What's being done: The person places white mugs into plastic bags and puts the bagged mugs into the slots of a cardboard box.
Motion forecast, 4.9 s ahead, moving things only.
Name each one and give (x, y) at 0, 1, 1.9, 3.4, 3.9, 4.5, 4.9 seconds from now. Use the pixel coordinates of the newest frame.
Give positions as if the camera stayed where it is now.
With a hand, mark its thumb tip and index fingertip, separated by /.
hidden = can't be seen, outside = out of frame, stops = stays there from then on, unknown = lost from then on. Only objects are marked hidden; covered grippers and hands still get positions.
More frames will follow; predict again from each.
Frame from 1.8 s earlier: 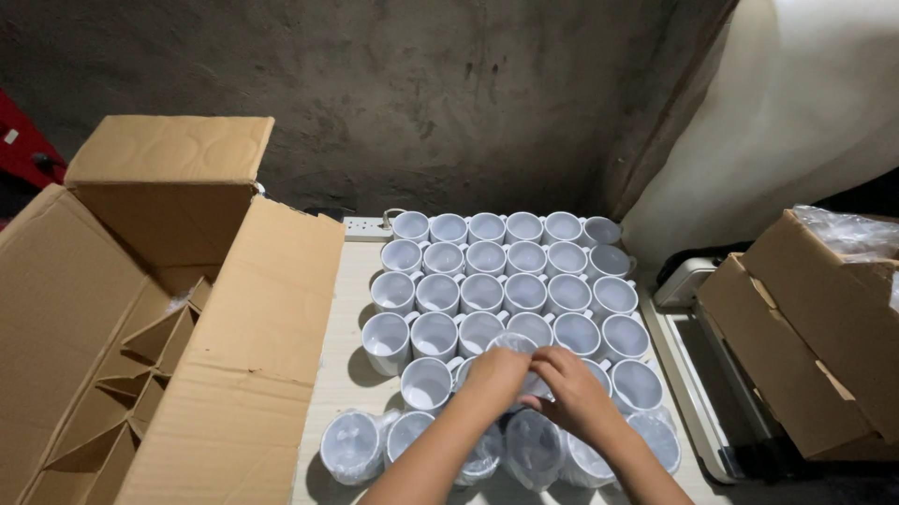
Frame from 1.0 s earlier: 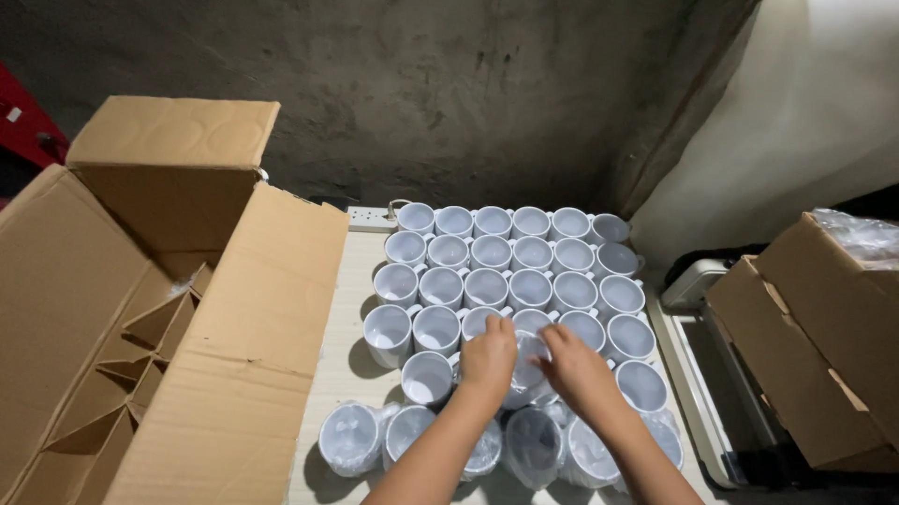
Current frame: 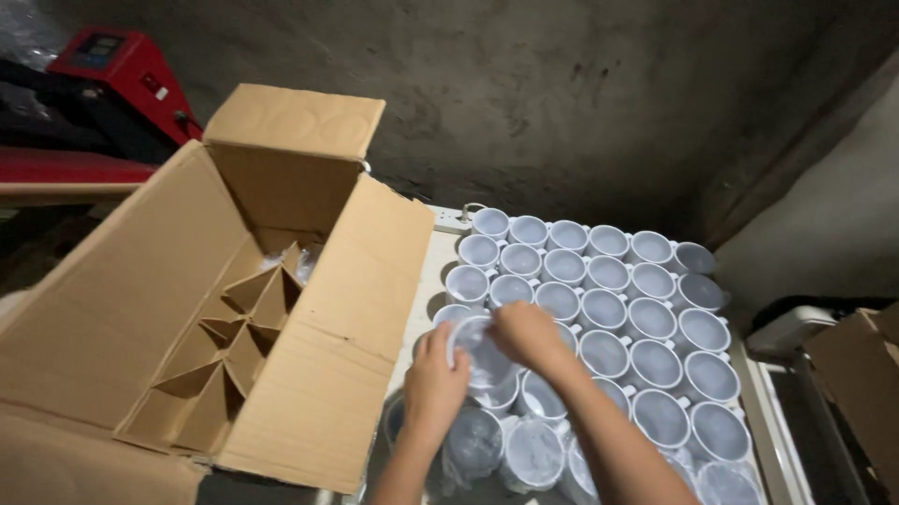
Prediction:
white mug in a plastic bag: (479, 355) (433, 361) (439, 368) (446, 372) (419, 367) stops
white mug: (497, 391) (497, 391) (489, 380) (573, 361) (570, 345) (594, 340) (594, 340)
left hand: (458, 349)/(445, 322) (445, 393)/(410, 337) (453, 398)/(418, 344) (464, 399)/(425, 348) (489, 395)/(458, 349) (300, 284)/(277, 267) (229, 278)/(224, 275)
right hand: (489, 333)/(501, 330) (449, 349)/(450, 346) (475, 390)/(500, 346) (558, 364)/(577, 321) (540, 363)/(565, 316) (324, 293)/(312, 256) (255, 273)/(248, 250)

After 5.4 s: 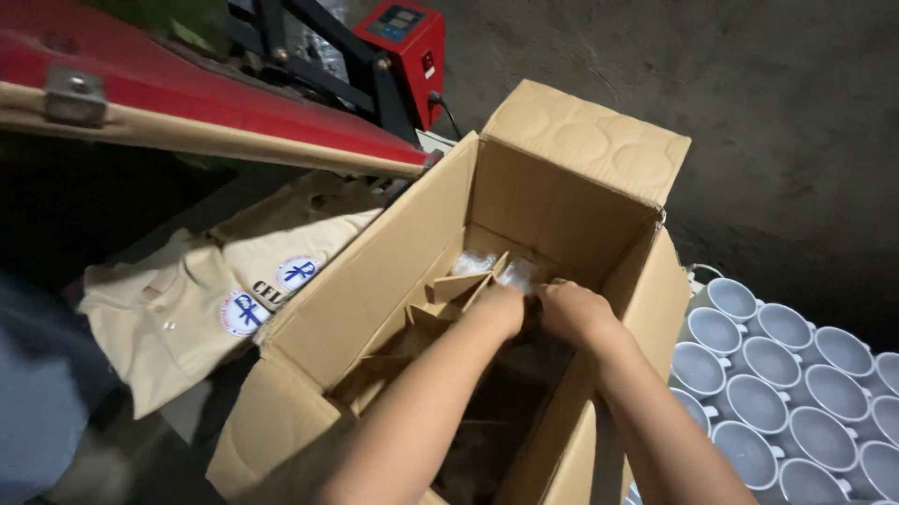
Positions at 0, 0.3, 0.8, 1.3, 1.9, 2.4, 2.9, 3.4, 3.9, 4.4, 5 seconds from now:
clear plastic bag: hidden hidden hidden (534, 276) (500, 264) (503, 305) (555, 303) (652, 332) (770, 431) outside outside
left hand: (512, 314)/(509, 311) (534, 318)/(531, 316) (553, 319)/(553, 318) (518, 281)/(515, 275) (469, 202)/(476, 209) (465, 285)/(467, 277) (610, 343)/(601, 310) (653, 318)/(662, 316) (825, 470)/(853, 445) outside outside
right hand: (544, 309)/(545, 306) (535, 309)/(540, 305) (523, 311)/(531, 300) (545, 293)/(547, 291) (561, 260)/(570, 274) (602, 242)/(592, 241) (650, 280)/(643, 259) (709, 367)/(696, 324) outside/(890, 470) outside outside

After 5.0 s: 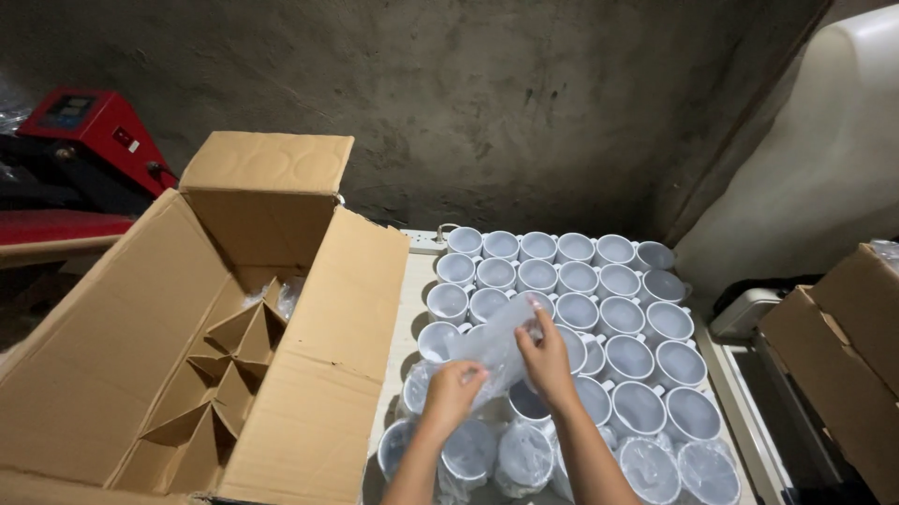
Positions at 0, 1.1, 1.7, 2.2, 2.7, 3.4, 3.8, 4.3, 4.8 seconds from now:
white mug: (567, 351) (567, 351) (567, 351) (554, 358) (575, 331) (564, 336) (568, 348) (583, 358) (588, 342)
clear plastic bag: (494, 346) (489, 356) (485, 350) (488, 342) (508, 334) (556, 338) (566, 334) (575, 338) (570, 340)
left hand: (483, 374)/(478, 363) (461, 367)/(459, 351) (449, 373)/(443, 340) (452, 367)/(443, 337) (480, 348)/(473, 317) (524, 353)/(526, 319) (541, 348)/(552, 313) (566, 380)/(550, 346) (570, 362)/(572, 367)
right hand: (517, 330)/(530, 301) (514, 338)/(520, 322) (569, 307)/(575, 307) (565, 338)/(575, 336) (606, 308)/(604, 311) (601, 312)/(591, 309) (579, 322)/(589, 322) (608, 334)/(610, 326) (614, 321)/(613, 325)

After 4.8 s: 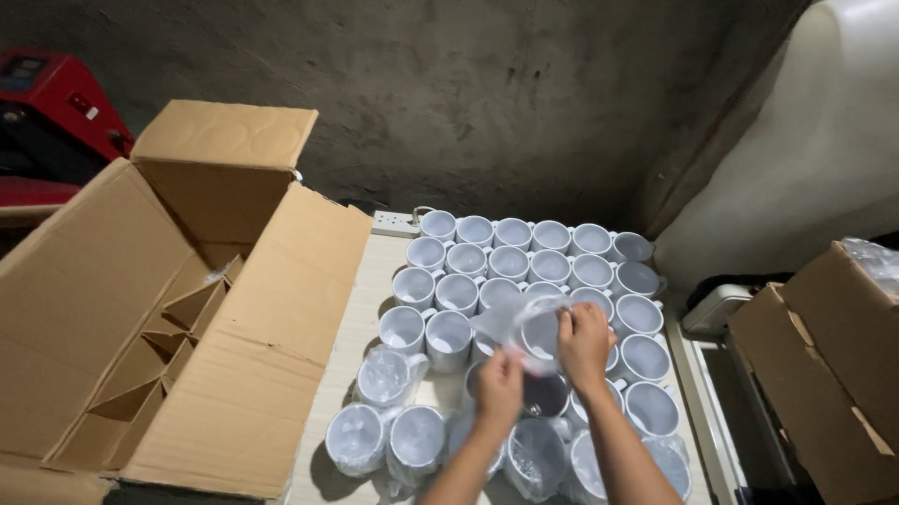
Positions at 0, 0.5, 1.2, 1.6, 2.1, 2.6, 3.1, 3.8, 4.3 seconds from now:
white mug: (545, 334) (538, 334) (531, 319) (525, 306) (517, 304) (523, 307) (526, 310) (519, 299) (519, 297)
clear plastic bag: (523, 331) (534, 335) (528, 326) (536, 316) (523, 317) (529, 324) (526, 324) (517, 310) (517, 311)
left hand: (520, 353)/(523, 359) (535, 339)/(530, 337) (538, 342)/(525, 348) (525, 318)/(524, 307) (518, 311)/(521, 307) (526, 314)/(527, 295) (518, 307)/(519, 304) (518, 354)/(505, 344) (521, 303)/(515, 281)
right hand: (567, 314)/(567, 317) (538, 313)/(549, 322) (535, 309)/(548, 318) (555, 331)/(569, 301) (540, 317)/(535, 303) (535, 327)/(528, 310) (526, 311)/(522, 294) (524, 339)/(522, 332) (522, 353)/(533, 344)

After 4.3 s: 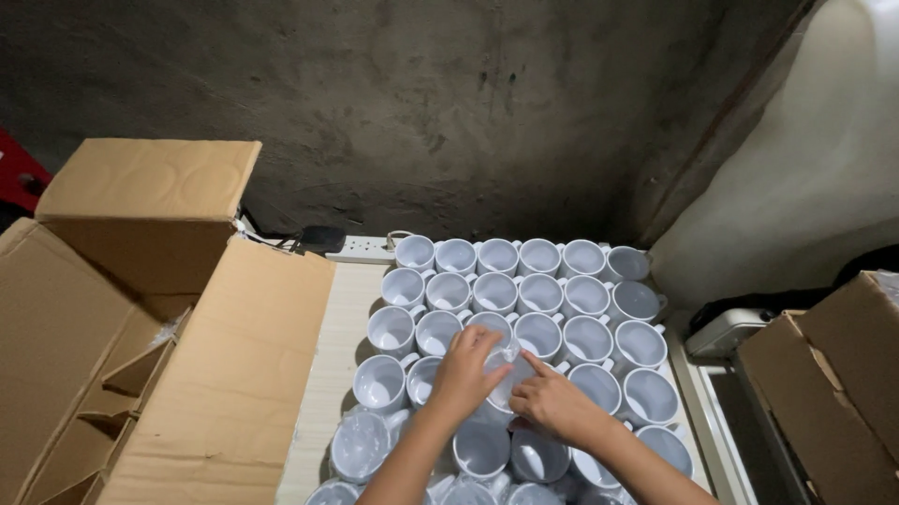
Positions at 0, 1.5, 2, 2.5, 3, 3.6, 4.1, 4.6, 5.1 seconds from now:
white mug: (506, 380) (525, 386) (522, 395) (502, 393) (522, 398) (529, 404) (513, 399) (524, 394) (517, 382)
clear plastic bag: (506, 375) (530, 381) (528, 386) (502, 393) (524, 408) (529, 409) (513, 404) (524, 396) (517, 382)
left hand: (510, 366)/(501, 339) (520, 361)/(537, 347) (523, 373)/(522, 370) (492, 359)/(497, 356) (510, 381)/(504, 377) (525, 386)/(523, 384) (524, 385)/(532, 362) (507, 402)/(507, 395) (496, 346)/(503, 330)
right hand: (515, 423)/(527, 412) (544, 329)/(540, 339) (555, 317)/(548, 326) (510, 384)/(514, 380) (547, 396)/(539, 382) (549, 424)/(534, 408) (532, 391)/(537, 353) (535, 371)/(540, 362) (526, 361)/(534, 351)

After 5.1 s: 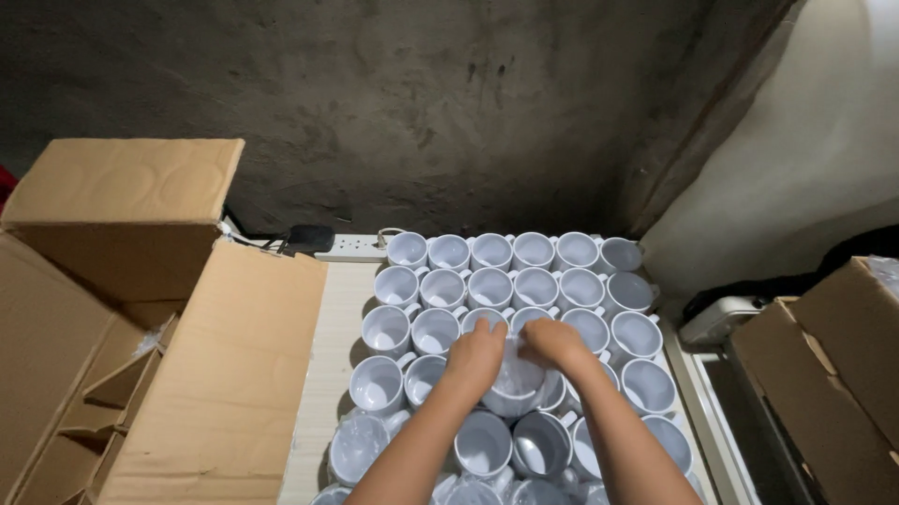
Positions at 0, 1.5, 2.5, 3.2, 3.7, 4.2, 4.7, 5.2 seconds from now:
white mug: (515, 377) (420, 442) (415, 441) (415, 441) (415, 441) (415, 441) (415, 441) hidden
clear plastic bag: (515, 377) (420, 442) (415, 441) (415, 441) (415, 441) (415, 441) (415, 441) hidden
white mug: (482, 445) (482, 445) (478, 434) (475, 435) (498, 378) (508, 352) (452, 359) hidden
left hand: (494, 343)/(500, 326) (402, 405)/(403, 407) (497, 467)/(492, 456) (496, 459)/(496, 453) (515, 407)/(514, 399) (520, 375)/(520, 370) (428, 352)/(418, 338) (44, 381)/(36, 376)
right hand: (523, 355)/(531, 345) (430, 405)/(431, 406) (492, 377)/(493, 362) (494, 398)/(500, 382) (521, 340)/(520, 349) (533, 332)/(537, 343) (464, 322)/(477, 303) (61, 384)/(80, 362)

